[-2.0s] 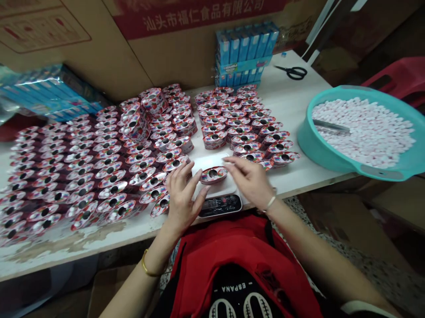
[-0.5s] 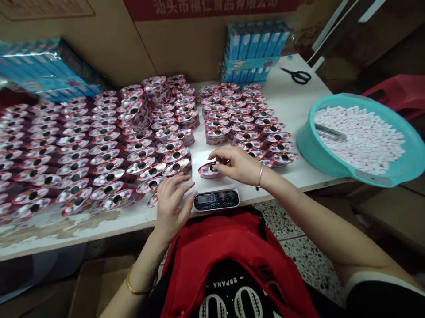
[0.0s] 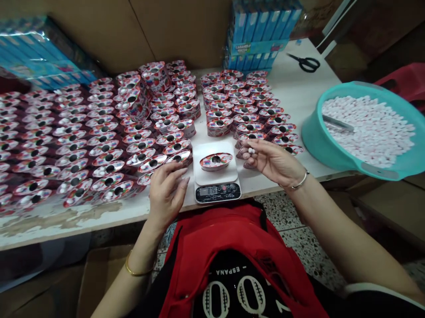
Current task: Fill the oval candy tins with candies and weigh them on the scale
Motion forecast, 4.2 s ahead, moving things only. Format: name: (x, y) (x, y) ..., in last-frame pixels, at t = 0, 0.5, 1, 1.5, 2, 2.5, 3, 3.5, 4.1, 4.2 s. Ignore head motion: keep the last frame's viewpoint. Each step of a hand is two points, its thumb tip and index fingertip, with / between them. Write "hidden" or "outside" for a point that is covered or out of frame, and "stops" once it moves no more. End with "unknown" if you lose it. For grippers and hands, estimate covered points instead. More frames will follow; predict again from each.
oval candy tin: (215, 162) (220, 156) (226, 124) (222, 130) (221, 134) stops
oval candy tin: (133, 105) (133, 105) (133, 105) (133, 105) (132, 90) (183, 131) (212, 161) stops
left hand: (187, 179)/(189, 170) (219, 160)/(221, 145) (224, 130)/(226, 117) (218, 133)/(221, 121) (159, 98)/(129, 78) (180, 137)/(175, 126) (195, 174)/(194, 153) (190, 197)/(190, 180) (193, 203)/(190, 184) (193, 202)/(190, 183)
right hand: (248, 145)/(244, 144) (241, 168)/(237, 172) (245, 176)/(238, 171) (237, 179)/(225, 172) (234, 177)/(225, 170) (235, 177)/(229, 169) (235, 176)/(227, 170) (234, 176)/(226, 169) (235, 175)/(227, 173) (238, 172)/(233, 174)

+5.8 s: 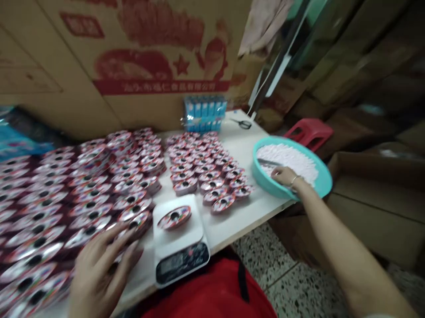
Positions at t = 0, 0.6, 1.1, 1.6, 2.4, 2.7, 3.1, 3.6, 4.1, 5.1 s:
oval candy tin: (175, 218) (175, 218) (175, 218) (175, 218) (175, 218) (175, 218) (175, 218) (181, 217) (236, 124) (229, 135)
oval candy tin: (121, 145) (121, 145) (121, 145) (121, 145) (121, 145) (121, 145) (121, 145) (121, 145) (124, 143) (130, 138)
handful of white candies: (277, 173) (194, 199) (178, 208) (237, 202) hidden hidden hidden hidden hidden hidden
left hand: (138, 246)/(142, 229) (131, 256)/(135, 241) (125, 259)/(131, 246) (140, 240)/(146, 227) (163, 227)/(167, 210) (151, 229)/(156, 214) (147, 230)/(152, 216) (184, 221)/(181, 198) (235, 126)/(235, 119) (138, 141)/(132, 132)
right hand: (268, 171)/(270, 170) (192, 203)/(192, 200) (180, 209)/(176, 212) (238, 195)/(234, 193) (176, 212)/(182, 216) (177, 213)/(173, 211) (202, 193)/(201, 193) (260, 196)/(260, 197) (261, 186)/(256, 188) (281, 166)/(287, 165)

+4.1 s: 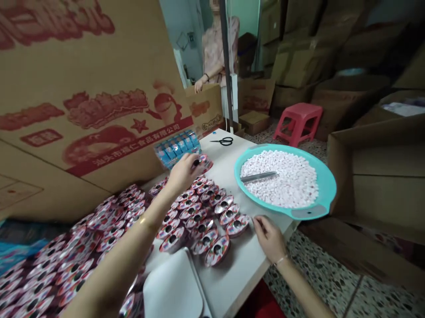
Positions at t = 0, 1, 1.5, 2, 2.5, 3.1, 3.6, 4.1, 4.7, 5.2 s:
oval candy tin: (102, 224) (104, 219) (170, 295) (169, 300) stops
handful of white candies: hidden hidden hidden (282, 180) outside (156, 304) (161, 292) (170, 289) outside outside
left hand: (200, 167)/(199, 159) (111, 221)/(105, 212) (169, 310)/(169, 281) outside outside outside outside outside/(143, 297) (158, 293)/(164, 287) outside/(131, 310)
right hand: (254, 220)/(252, 223) (265, 189)/(272, 184) (271, 189)/(275, 192) (279, 173)/(279, 184) outside (138, 311)/(138, 311) (162, 290)/(157, 295) (160, 286)/(163, 285) (177, 309)/outside outside/(199, 310)

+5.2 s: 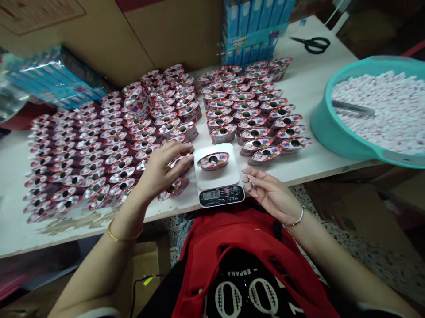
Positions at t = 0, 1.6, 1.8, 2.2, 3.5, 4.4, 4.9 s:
oval candy tin: (173, 189) (173, 189) (173, 189) (173, 190) (210, 164) stops
left hand: (191, 158)/(195, 148) (234, 90)/(235, 79) (178, 167)/(176, 162) (172, 196)/(174, 194) (186, 196)/(184, 190) stops

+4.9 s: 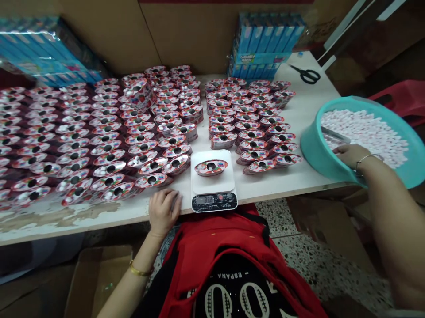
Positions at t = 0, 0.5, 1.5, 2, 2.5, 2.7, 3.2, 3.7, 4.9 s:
oval candy tin: (211, 168) (211, 168) (211, 168) (211, 168) (211, 168) (211, 168) (214, 167) (214, 168) (285, 96)
handful of white candies: hidden (358, 144) (212, 156) (257, 184) (246, 172) (241, 166) (259, 192) (257, 192) hidden
left hand: (180, 197)/(178, 192) (179, 197)/(177, 192) (179, 197)/(177, 193) (180, 198)/(179, 192) (192, 186)/(194, 178) (191, 182)/(192, 173) (212, 174)/(212, 159) (189, 160)/(188, 149) (297, 96)/(292, 92)
right hand: (328, 154)/(333, 157) (357, 129)/(365, 136) (211, 157)/(210, 161) (254, 180)/(253, 177) (216, 159)/(211, 157) (241, 161)/(235, 165) (260, 186)/(259, 187) (259, 187)/(257, 187) (259, 179)/(251, 187)

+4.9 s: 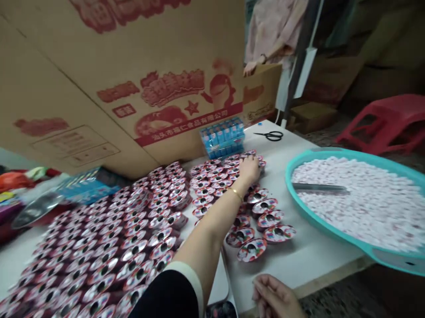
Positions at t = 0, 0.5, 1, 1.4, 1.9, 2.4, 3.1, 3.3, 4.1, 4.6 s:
oval candy tin: hidden (179, 199) (176, 220) (195, 269) stops
handful of white candies: hidden hidden (261, 312) (238, 309) hidden hidden hidden hidden hidden hidden
handful of white candies: hidden hidden hidden hidden hidden hidden hidden (338, 211) (188, 261) (215, 272)
left hand: (264, 164)/(260, 161) (179, 203)/(177, 201) (176, 230)/(175, 229) (188, 291)/(184, 263) outside/(169, 312) outside/(172, 313) outside/(175, 310) outside/(174, 312) stops
right hand: (255, 278)/(255, 287) (255, 284)/(256, 291) (260, 305)/(259, 295) (228, 306)/(229, 296) (193, 267)/(189, 272) (235, 222)/(236, 221) unknown

